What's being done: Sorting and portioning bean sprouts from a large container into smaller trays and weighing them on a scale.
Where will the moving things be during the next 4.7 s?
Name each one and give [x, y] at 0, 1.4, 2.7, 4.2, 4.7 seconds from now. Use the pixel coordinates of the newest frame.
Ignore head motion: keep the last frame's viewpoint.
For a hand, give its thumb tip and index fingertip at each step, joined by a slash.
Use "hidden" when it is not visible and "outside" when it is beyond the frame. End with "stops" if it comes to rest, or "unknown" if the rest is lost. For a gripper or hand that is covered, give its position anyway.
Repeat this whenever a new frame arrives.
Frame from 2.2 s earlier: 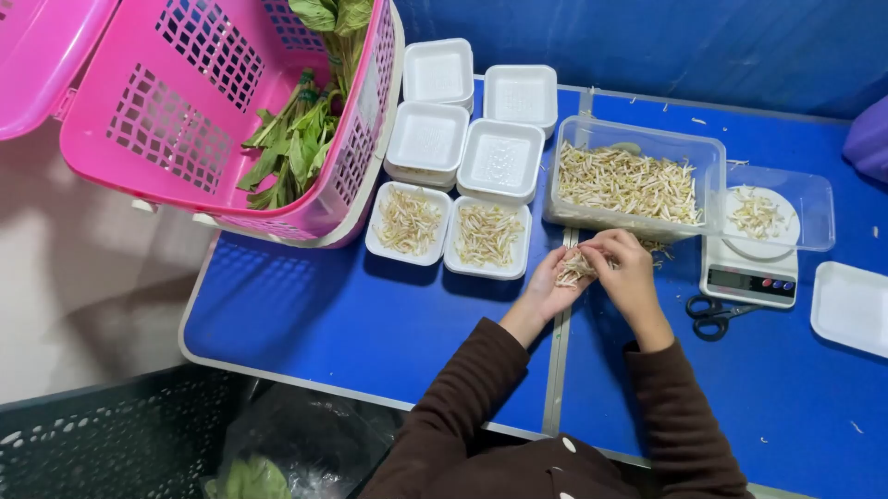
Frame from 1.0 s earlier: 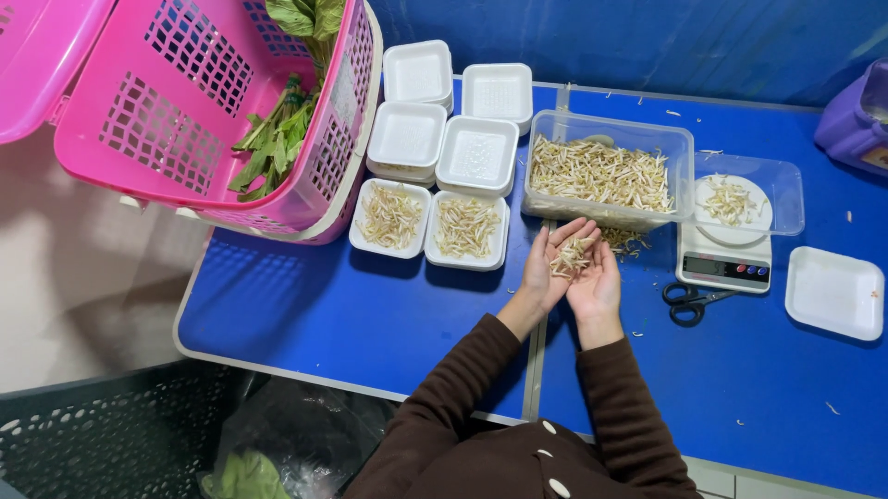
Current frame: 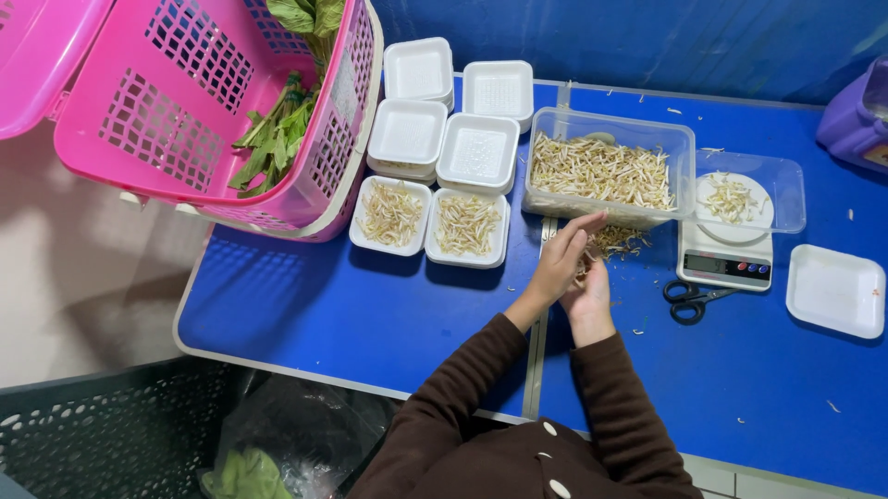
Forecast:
handful of bean sprouts: [584, 263] [747, 241] hidden hidden hidden
left hand: [586, 230]/[605, 211] [541, 260]/[559, 267] [542, 266]/[552, 275] [551, 279]/[558, 292] [554, 280]/[563, 291]
right hand: [631, 294]/[623, 291] [757, 220]/[762, 223] [796, 164]/[775, 171] [796, 203]/[775, 202] [775, 203]/[782, 230]

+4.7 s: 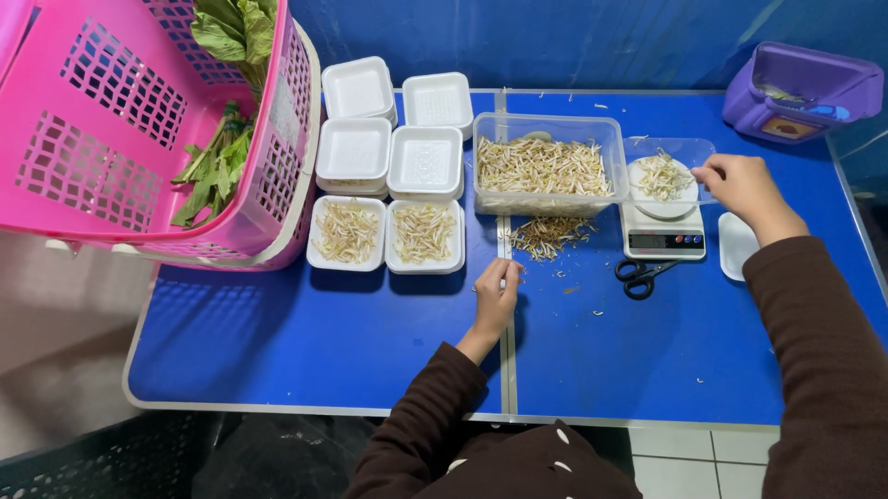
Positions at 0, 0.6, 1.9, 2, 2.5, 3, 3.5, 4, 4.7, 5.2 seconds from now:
handful of bean sprouts: hidden hidden hidden hidden [537, 175] [558, 153] [578, 136] [512, 234] [514, 242] [522, 248]
left hand: [513, 265]/[523, 275] [509, 255]/[523, 267] [595, 385]/[609, 390] [597, 371]/[603, 379] [579, 322]/[579, 332] [558, 286]/[558, 296] [533, 214]/[555, 213] [515, 209]/[541, 207] [511, 219]/[533, 213] [519, 233]/[534, 220]
right hand: [696, 168]/[706, 192] [624, 130]/[619, 130] [525, 148]/[520, 144] [528, 162]/[516, 149] [538, 184]/[530, 179] [557, 148]/[553, 145] [586, 125]/[583, 122] [517, 225]/[512, 220] [531, 218]/[533, 218] [535, 225]/[538, 224]

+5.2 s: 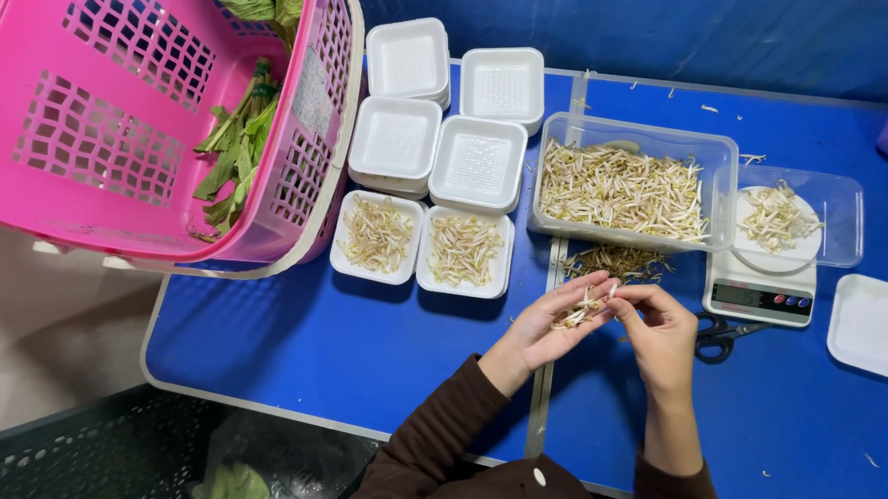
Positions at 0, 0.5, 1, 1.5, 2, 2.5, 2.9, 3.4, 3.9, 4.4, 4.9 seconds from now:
handful of bean sprouts: [583, 309] [573, 305] [563, 305] [561, 301] [565, 304] [575, 307] [574, 305] [566, 303] [567, 301] [565, 307] [567, 311]
left hand: [582, 291]/[603, 275] [573, 283]/[600, 273] [554, 274]/[589, 268] [550, 276]/[591, 268] [559, 279]/[592, 272] [567, 287]/[600, 283] [567, 286]/[599, 283] [562, 282]/[594, 275] [553, 276]/[596, 274] stops
right hand: [609, 298]/[612, 297] [596, 301]/[600, 301] [574, 317]/[573, 309] [557, 317]/[562, 315] [590, 302]/[592, 299] [616, 278]/[619, 284] [626, 277]/[629, 285] [614, 286]/[618, 287] [551, 315]/[544, 308] [549, 319]/[548, 306] [575, 312]/[582, 297]

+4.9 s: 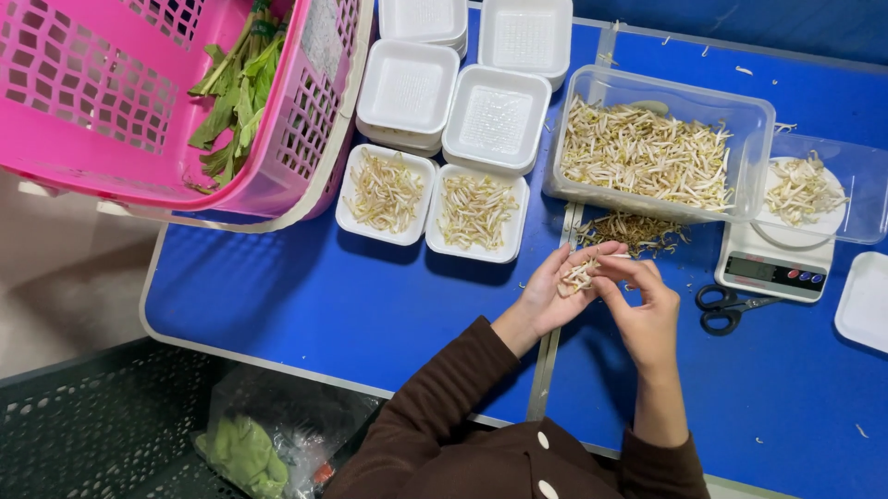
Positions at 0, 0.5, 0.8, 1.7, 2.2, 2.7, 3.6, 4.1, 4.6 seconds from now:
handful of bean sprouts: [579, 276] [588, 274] hidden hidden [844, 242] outside hidden hidden hidden
left hand: [568, 242]/[612, 244] [573, 244]/[613, 244] [629, 291]/[643, 268] [650, 293]/[656, 279] [619, 282]/[628, 274] [618, 286]/[626, 276] [614, 281]/[622, 275] [608, 278]/[617, 273] [607, 279]/[615, 272]
right hand: [593, 276]/[601, 260] [656, 254]/[641, 234] [635, 257]/[617, 235] [616, 264]/[608, 257] [887, 206]/[879, 202] outside outside outside outside

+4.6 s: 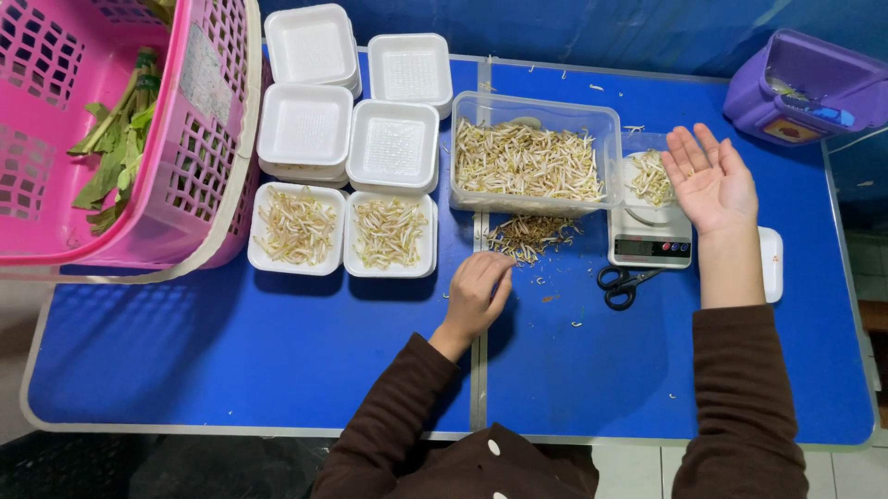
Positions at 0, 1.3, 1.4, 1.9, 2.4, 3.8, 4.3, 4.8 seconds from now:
single bean sprout: hidden hidden hidden [534, 194] [534, 193] [724, 237] [651, 239] [586, 240]
left hand: [508, 270]/[514, 263] [514, 264]/[521, 261] [513, 264]/[520, 261] [530, 200]/[532, 179] [529, 203]/[531, 192] [644, 180]/[639, 183] [640, 201]/[643, 189] [532, 295]/[539, 291]
right hand: [725, 140]/[700, 127] [547, 174]/[544, 164] [554, 161]/[553, 157] [538, 196]/[536, 186] [546, 195]/[546, 172] [750, 207]/[748, 208] [764, 197]/[771, 193] [583, 223]/[579, 221]

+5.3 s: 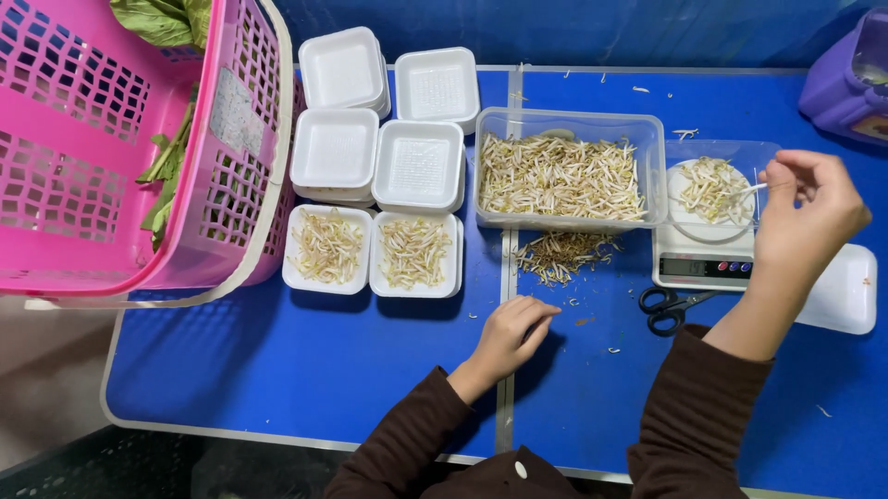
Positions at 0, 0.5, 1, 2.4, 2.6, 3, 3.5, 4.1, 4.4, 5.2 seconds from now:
small bunch of bean sprouts: hidden hidden hidden hidden hidden [550, 165] [577, 159] [514, 295] stops
left hand: [549, 318]/[558, 314] [552, 313]/[560, 312] [543, 310]/[551, 307] [541, 310]/[547, 307] [542, 311]/[547, 308] [543, 316]/[548, 313] [539, 311]/[547, 309] [513, 274]/[535, 268] [512, 273]/[532, 268] [504, 273]/[539, 264]
right hand: [780, 162]/[780, 155] [583, 187]/[576, 179] [544, 198]/[543, 190] [525, 184]/[524, 174] [525, 209]/[517, 186] [549, 165]/[544, 156] [569, 159]/[570, 149] [522, 292]/[506, 284] [519, 289]/[505, 269] [547, 264]/[539, 259]

